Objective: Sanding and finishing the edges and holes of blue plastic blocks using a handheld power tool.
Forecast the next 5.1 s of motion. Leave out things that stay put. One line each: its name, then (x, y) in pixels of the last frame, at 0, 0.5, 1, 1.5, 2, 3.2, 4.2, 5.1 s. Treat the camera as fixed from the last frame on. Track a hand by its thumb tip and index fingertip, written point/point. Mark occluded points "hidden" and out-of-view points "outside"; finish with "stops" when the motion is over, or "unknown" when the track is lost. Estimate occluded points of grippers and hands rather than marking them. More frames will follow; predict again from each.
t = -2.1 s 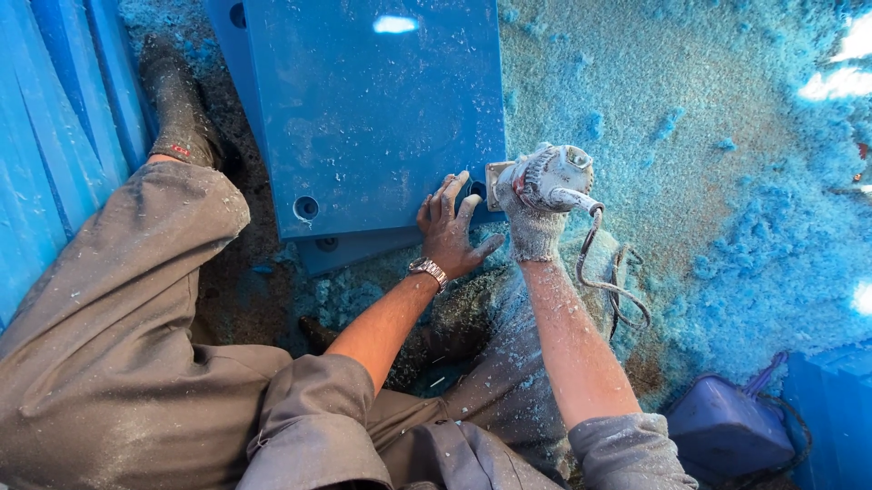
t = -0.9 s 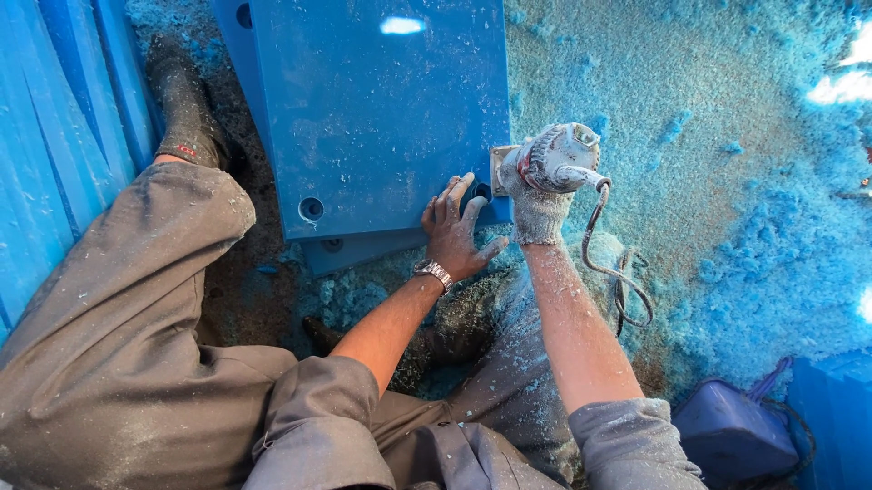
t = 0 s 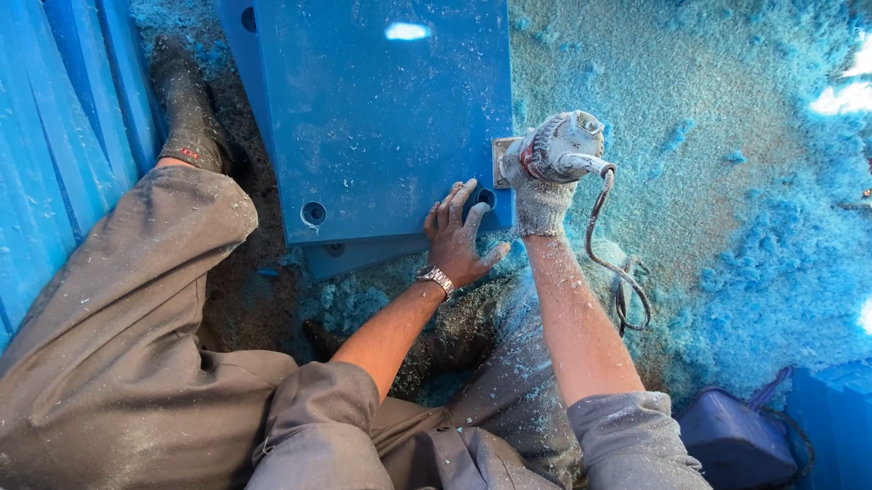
corded handheld trim router: (556, 150) (555, 140) (555, 128) (554, 117) (554, 106) (554, 76) (553, 57) (553, 45)
right hand: (507, 162)/(537, 140) (507, 156)/(537, 136) (506, 148)/(534, 129) (505, 135)/(542, 116) (506, 124)/(538, 102) (502, 98)/(533, 76) (502, 78)/(537, 57) (506, 66)/(547, 46)

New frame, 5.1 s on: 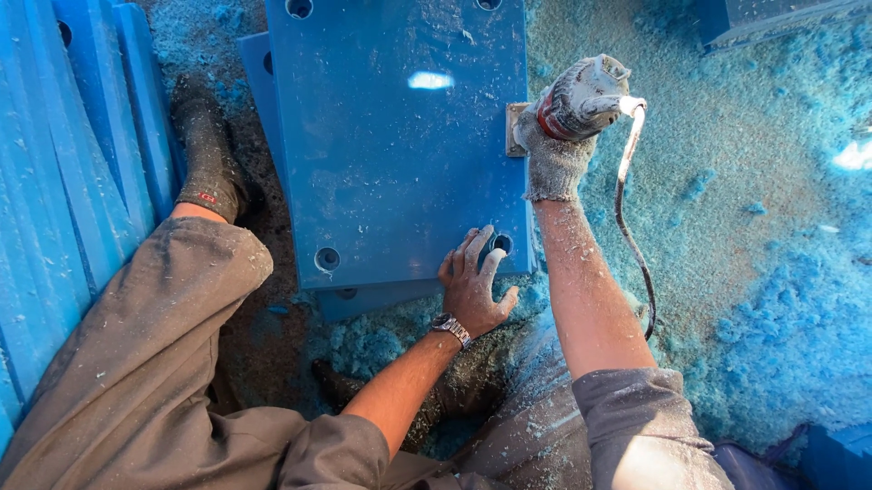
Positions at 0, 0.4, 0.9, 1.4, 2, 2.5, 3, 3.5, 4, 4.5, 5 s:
corded handheld trim router: (575, 102) (575, 93) (574, 83) (572, 75) (573, 90) (573, 229) (571, 236) (571, 230) (568, 228) (574, 219) (576, 210)
blue plastic block with four holes: (402, 129) (402, 129) (402, 129) (402, 129) (397, 133) (412, 205) stops
left hand: (512, 290)/(501, 255) (511, 289)/(503, 254) (508, 290)/(502, 253) (507, 293)/(502, 257) (516, 281)/(504, 253) (490, 386)/(483, 349) (471, 272)/(484, 241) (477, 223)/(520, 127) (479, 209)/(518, 126) stops
right hand: (527, 120)/(569, 101) (525, 111)/(564, 90) (523, 102)/(565, 80) (521, 96)/(562, 73) (527, 111)/(557, 86) (531, 238)/(560, 210) (528, 242)/(554, 220) (525, 235)/(545, 215) (519, 232)/(541, 211) (521, 222)/(546, 199) (525, 213)/(554, 189)

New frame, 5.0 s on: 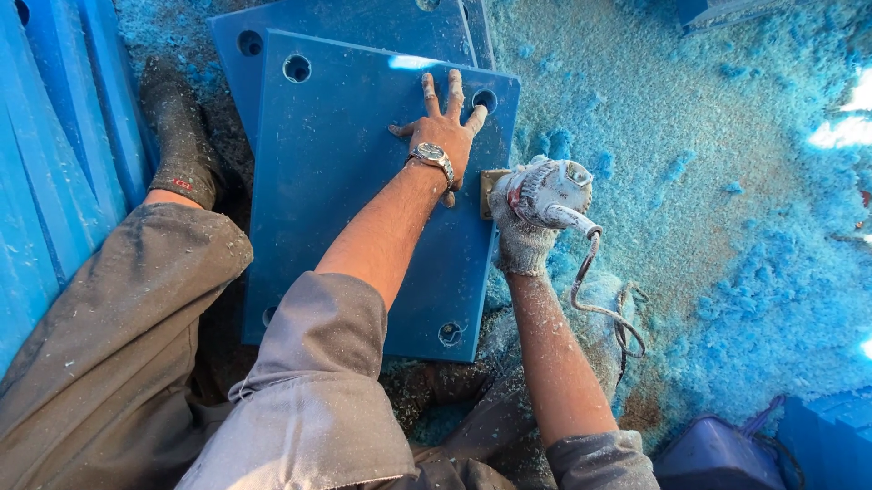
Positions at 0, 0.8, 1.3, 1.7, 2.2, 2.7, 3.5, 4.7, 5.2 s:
corded handheld trim router: (545, 193) (548, 178) (550, 169) (551, 160) (553, 150) (556, 139) (558, 123) (566, 101) (569, 91)
left hand: (454, 191)/(486, 104) (453, 192)/(486, 105) (454, 189)/(485, 106) (453, 187)/(485, 106) (452, 171)/(485, 106) (451, 155)/(483, 102) (452, 177)/(484, 106) (453, 178)/(486, 108) (457, 163)/(485, 111)
right hand: (494, 197)/(523, 172) (496, 183)/(527, 162) (495, 175)/(528, 151) (496, 169)/(530, 143) (499, 161)/(532, 139) (500, 150)/(533, 126) (504, 136)/(540, 115) (512, 114)/(549, 98) (515, 105)/(551, 88)

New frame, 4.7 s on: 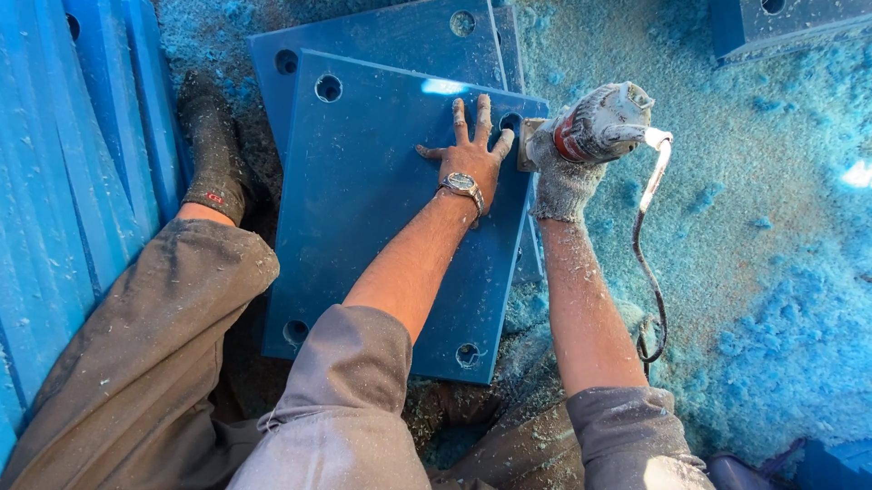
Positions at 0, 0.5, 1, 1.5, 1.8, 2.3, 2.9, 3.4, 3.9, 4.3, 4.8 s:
corded handheld trim router: (594, 128) (599, 119) (599, 106) (600, 95) (600, 91) (604, 83) (607, 74) (609, 62) (592, 49) (675, 144) (643, 345)
left hand: (477, 198)/(513, 131) (482, 184)/(512, 133) (483, 171)/(512, 130) (483, 175)/(511, 131) (484, 173)/(512, 132) (485, 170)/(511, 132) (486, 173)/(512, 133) (485, 174)/(515, 133) (486, 176)/(518, 130) (480, 226)/(524, 140) (665, 314)/(671, 261)
right hand: (540, 139)/(577, 124) (543, 131)/(580, 114) (545, 119)/(580, 103) (547, 111)/(584, 94) (547, 105)/(585, 90) (548, 100)/(589, 82) (551, 92)/(594, 75) (555, 80)/(601, 61) (539, 72)/(589, 49) (622, 138)/(640, 135) (621, 352)/(617, 308)

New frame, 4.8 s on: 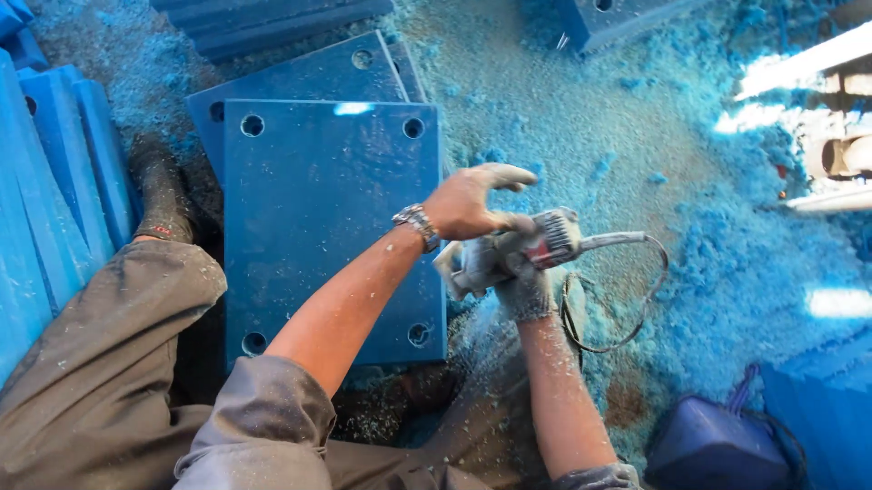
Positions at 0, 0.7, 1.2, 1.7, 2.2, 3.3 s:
corded handheld trim router: (525, 248) (623, 320) (644, 355) (644, 366) (614, 352) (616, 362)
blue plastic block with four holes: (332, 229) (332, 229) (332, 229) (332, 229) (332, 229) (348, 195)
left hand: (527, 212)/(525, 175) (592, 292)/(590, 243) (357, 248)/(346, 231) (341, 235)/(330, 229) (339, 248)/(325, 242) (220, 206)/(241, 244)
right hand: (510, 258)/(504, 229) (638, 320)/(606, 283) (633, 352)/(633, 344) (630, 358)/(630, 362) (607, 355)/(620, 350) (436, 268)/(436, 266)

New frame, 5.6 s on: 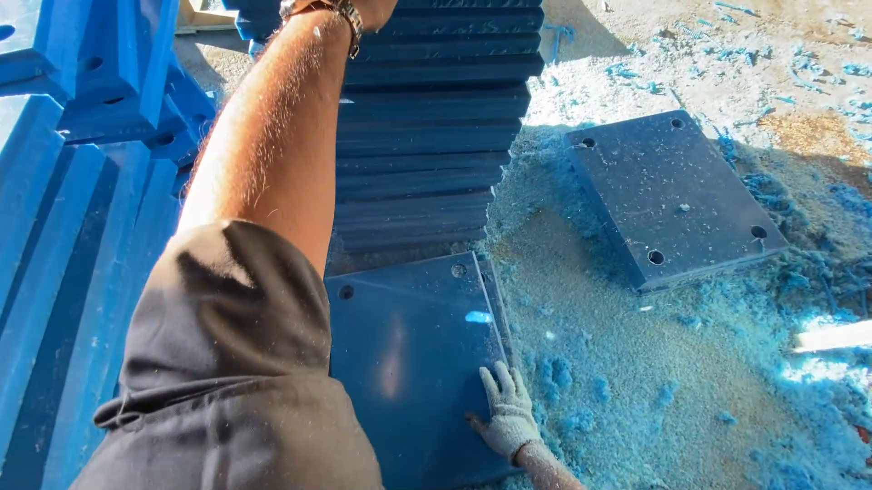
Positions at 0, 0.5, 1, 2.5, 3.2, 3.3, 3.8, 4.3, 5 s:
blue plastic block with four holes: (676, 197) (676, 197) (676, 197) (618, 145) (614, 243) (611, 246) (553, 310) (476, 344) (408, 292)
right hand: (468, 420)/(484, 369) (468, 424)/(484, 374) (499, 362)/(508, 327) (599, 295)/(599, 283) (543, 373)/(546, 343) (535, 380)/(539, 346) (454, 404)/(464, 369) (362, 396)/(368, 359) (542, 306)/(562, 301)

